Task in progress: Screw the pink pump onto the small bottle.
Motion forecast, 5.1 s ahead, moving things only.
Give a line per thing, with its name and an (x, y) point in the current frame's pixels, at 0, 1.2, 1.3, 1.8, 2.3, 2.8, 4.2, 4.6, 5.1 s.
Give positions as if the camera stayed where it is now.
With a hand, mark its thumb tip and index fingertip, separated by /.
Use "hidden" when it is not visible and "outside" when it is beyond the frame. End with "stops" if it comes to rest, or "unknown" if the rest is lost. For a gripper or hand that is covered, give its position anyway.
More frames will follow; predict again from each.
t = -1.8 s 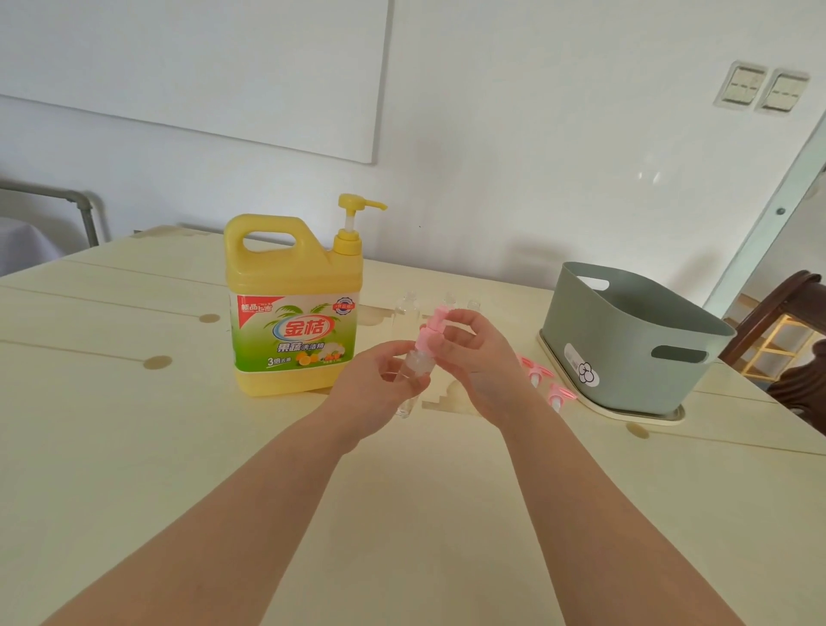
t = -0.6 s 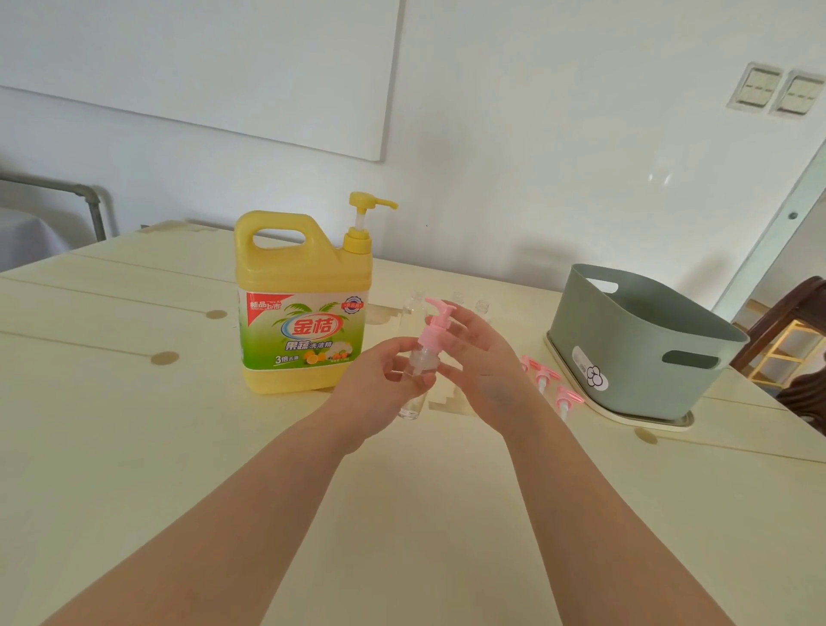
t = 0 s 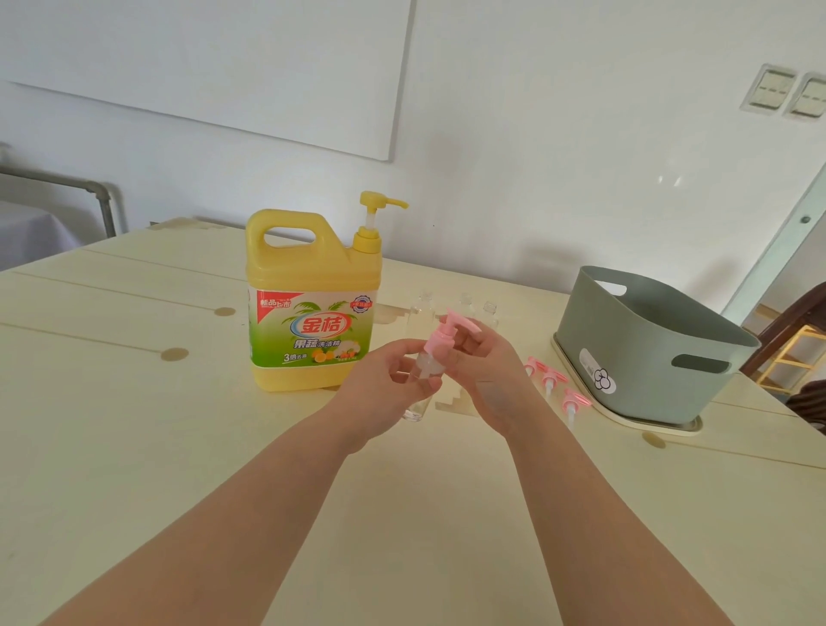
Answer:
pink pump head: (445, 334) (436, 330) (436, 331) (443, 331) (436, 330) (458, 342) (682, 400) (687, 417) (700, 417)
small clear bottle: (422, 386) (419, 383) (417, 383) (423, 380) (418, 375) (428, 378) (667, 437) (672, 452) (667, 454)
left hand: (441, 377)/(438, 344) (438, 371)/(433, 338) (436, 374)/(433, 340) (442, 370)/(444, 339) (438, 368)/(447, 338) (443, 386)/(448, 384) (673, 430)/(689, 415) (662, 456)/(688, 430) (622, 419)/(628, 424)
right hand: (427, 347)/(430, 327) (433, 337)/(415, 331) (421, 338)/(413, 342) (425, 337)/(423, 337) (424, 327)/(414, 341) (424, 344)/(436, 378) (686, 412)/(679, 409) (695, 422)/(686, 442) (722, 418)/(717, 413)

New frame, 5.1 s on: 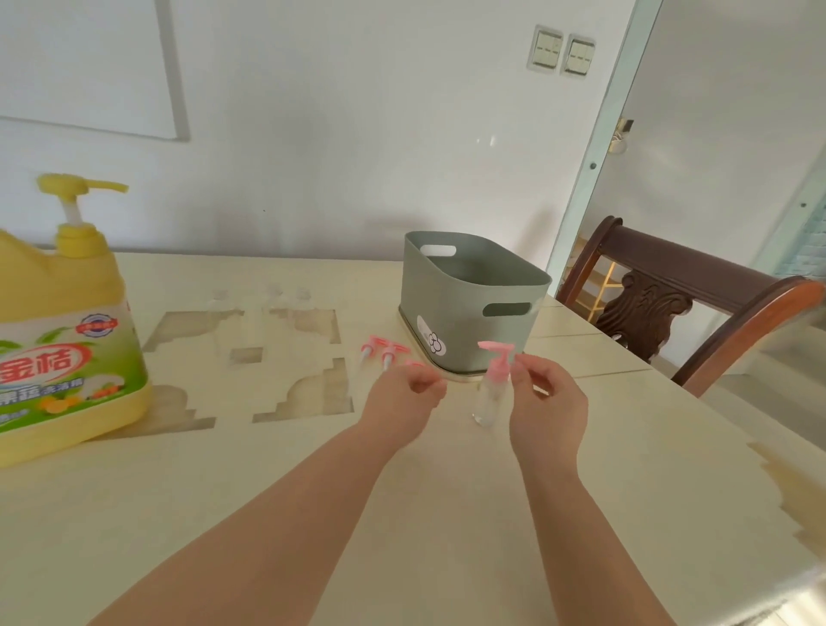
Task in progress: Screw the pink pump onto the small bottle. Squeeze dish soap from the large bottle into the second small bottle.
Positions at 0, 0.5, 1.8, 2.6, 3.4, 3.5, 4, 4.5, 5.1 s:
large yellow dish soap bottle: (58, 346) (58, 346) (51, 345) (30, 378) outside stops
small clear bottle: (223, 321) (223, 321) (210, 299) (187, 286) (194, 300) (191, 299) (184, 252) (188, 268) (192, 247)
left hand: (440, 381)/(446, 385) (216, 329)/(231, 370) outside outside/(29, 202) (53, 243)/(113, 213) (52, 247)/(112, 214) (58, 246)/(102, 176) (75, 287)/(112, 215) (127, 298)/(100, 189)
right hand: (513, 359)/(509, 356) (316, 349)/(331, 380) (180, 303)/(213, 276) (146, 264)/(186, 236) (150, 278)/(184, 251) (151, 279)/(182, 252) (148, 250)/(168, 208) (152, 277)/(167, 231) (188, 280)/(171, 214)

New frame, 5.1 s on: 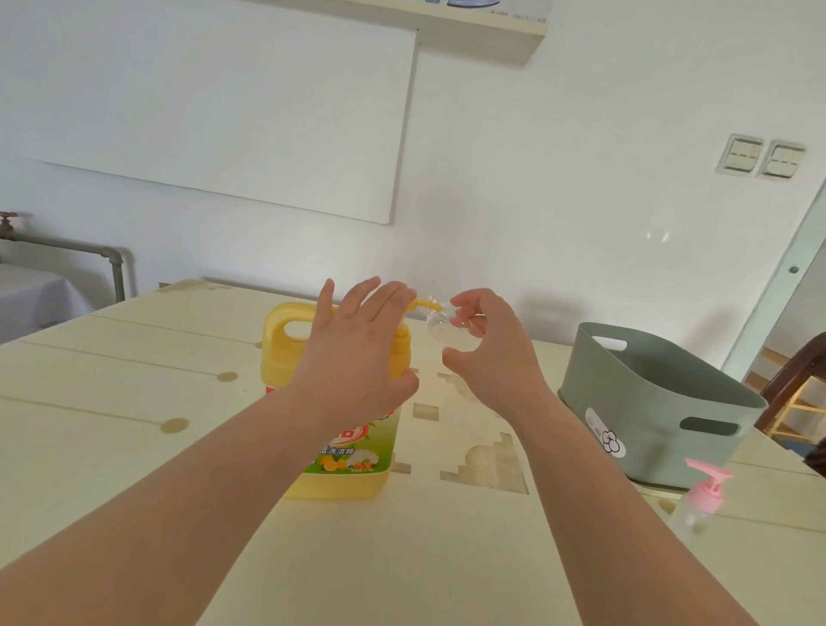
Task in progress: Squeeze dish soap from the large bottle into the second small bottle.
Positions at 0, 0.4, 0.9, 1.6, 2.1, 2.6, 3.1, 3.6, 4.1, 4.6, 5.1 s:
small clear bottle: (457, 330) (454, 343) (459, 330) (455, 348) (457, 337) (450, 348) (456, 337) (453, 347) (456, 334) (449, 347) (454, 334)
left hand: (416, 364)/(416, 285) (410, 382)/(406, 313) (416, 363)/(415, 281) (409, 384)/(402, 312) (405, 347)/(410, 296) (394, 353)/(404, 317) (406, 358)/(411, 298) (388, 347)/(405, 316) (385, 338)/(409, 290) (386, 346)/(405, 313) (393, 334)/(411, 297)
right hand: (447, 354)/(450, 306) (444, 366)/(446, 323) (446, 349)/(448, 301) (439, 363)/(443, 317) (442, 351)/(448, 304) (433, 358)/(443, 318) (446, 355)/(452, 309) (441, 363)/(447, 324) (440, 349)/(448, 309) (435, 362)/(443, 328) (437, 348)/(445, 313)

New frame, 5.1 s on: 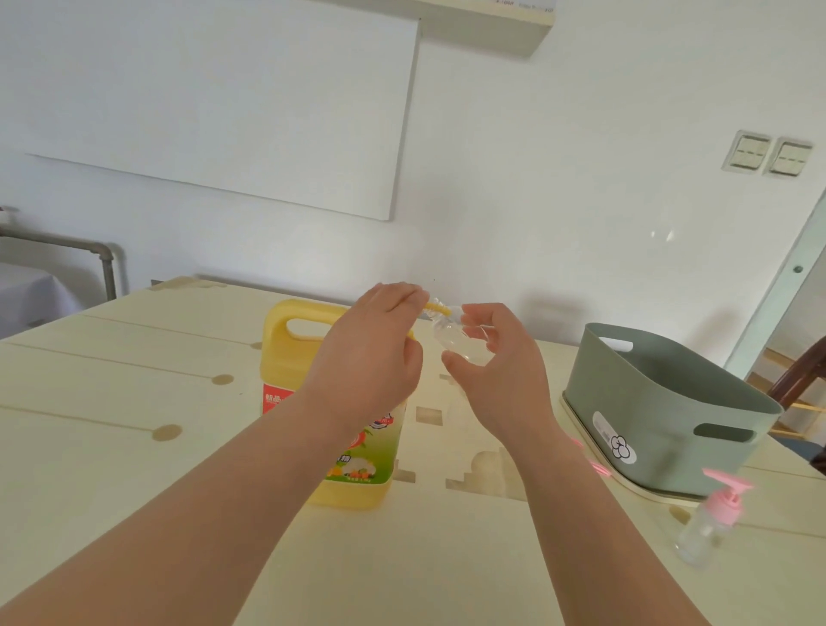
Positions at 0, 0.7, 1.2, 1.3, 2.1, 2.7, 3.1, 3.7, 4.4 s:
left hand: (400, 340)/(419, 300) (399, 343)/(420, 295) (397, 359)/(418, 313) (400, 362)/(417, 317) (404, 339)/(420, 299) (398, 340)/(420, 307) (387, 338)/(417, 293) (387, 335)/(417, 299) (388, 353)/(413, 311)
right hand: (446, 354)/(456, 318) (440, 359)/(452, 322) (437, 362)/(452, 327) (436, 366)/(453, 332) (421, 343)/(432, 313) (420, 342)/(431, 311) (418, 349)/(442, 317) (422, 334)/(423, 311) (437, 369)/(449, 298)

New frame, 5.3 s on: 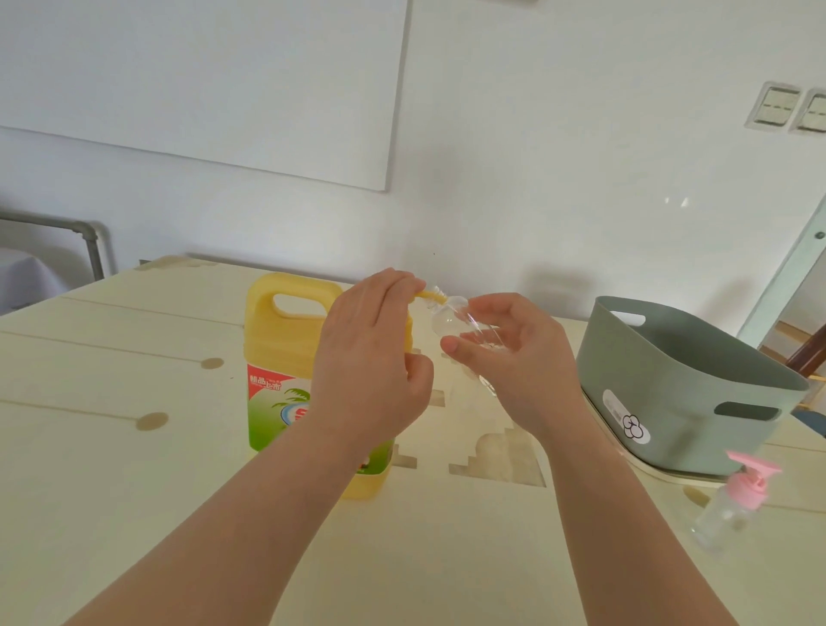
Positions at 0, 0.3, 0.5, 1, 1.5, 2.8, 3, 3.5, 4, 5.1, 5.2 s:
small clear bottle: (475, 339) (480, 353) (483, 352) (474, 332) (474, 315) (486, 320) (484, 323) (479, 327) (475, 341) stops
left hand: (404, 351)/(414, 283) (404, 351)/(414, 283) (406, 349)/(416, 281) (405, 340)/(417, 274) (394, 311)/(413, 260) (379, 313)/(411, 273) (379, 311)/(413, 272) (382, 304)/(415, 262) (381, 316)/(415, 273) (389, 284)/(421, 248) (388, 294)/(423, 253)
right hand: (440, 337)/(465, 308) (474, 356)/(476, 311) (479, 345)/(486, 326) (510, 318)/(478, 321) (530, 319)/(491, 334) (526, 317)/(522, 292) (520, 332)/(522, 302) (517, 344)/(508, 329) (507, 356)/(504, 339) (517, 351)/(510, 326) (516, 354)/(508, 329)

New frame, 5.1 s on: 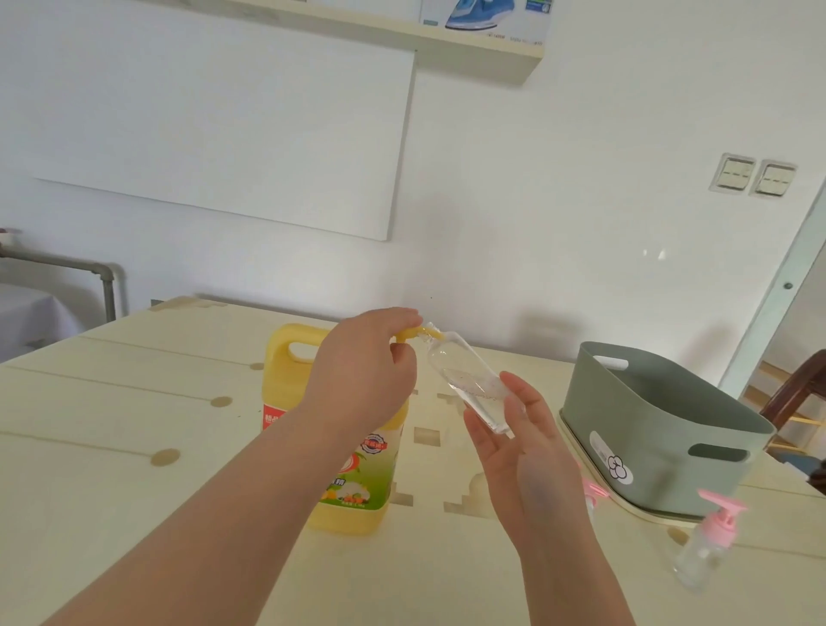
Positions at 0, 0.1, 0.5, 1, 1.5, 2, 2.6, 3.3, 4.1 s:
left hand: (392, 336)/(420, 305) (391, 344)/(422, 309) (390, 367)/(418, 325) (391, 356)/(421, 315) (389, 366)/(419, 329) (390, 356)/(421, 320) (393, 348)/(422, 307) (386, 377)/(411, 329) (395, 382)/(412, 334)
right hand: (503, 395)/(496, 374) (501, 398)/(494, 376) (495, 405)/(491, 385) (499, 396)/(494, 377) (494, 402)/(492, 383) (497, 402)/(491, 381) (500, 394)/(493, 374) (488, 401)/(487, 387) (492, 403)/(487, 391)

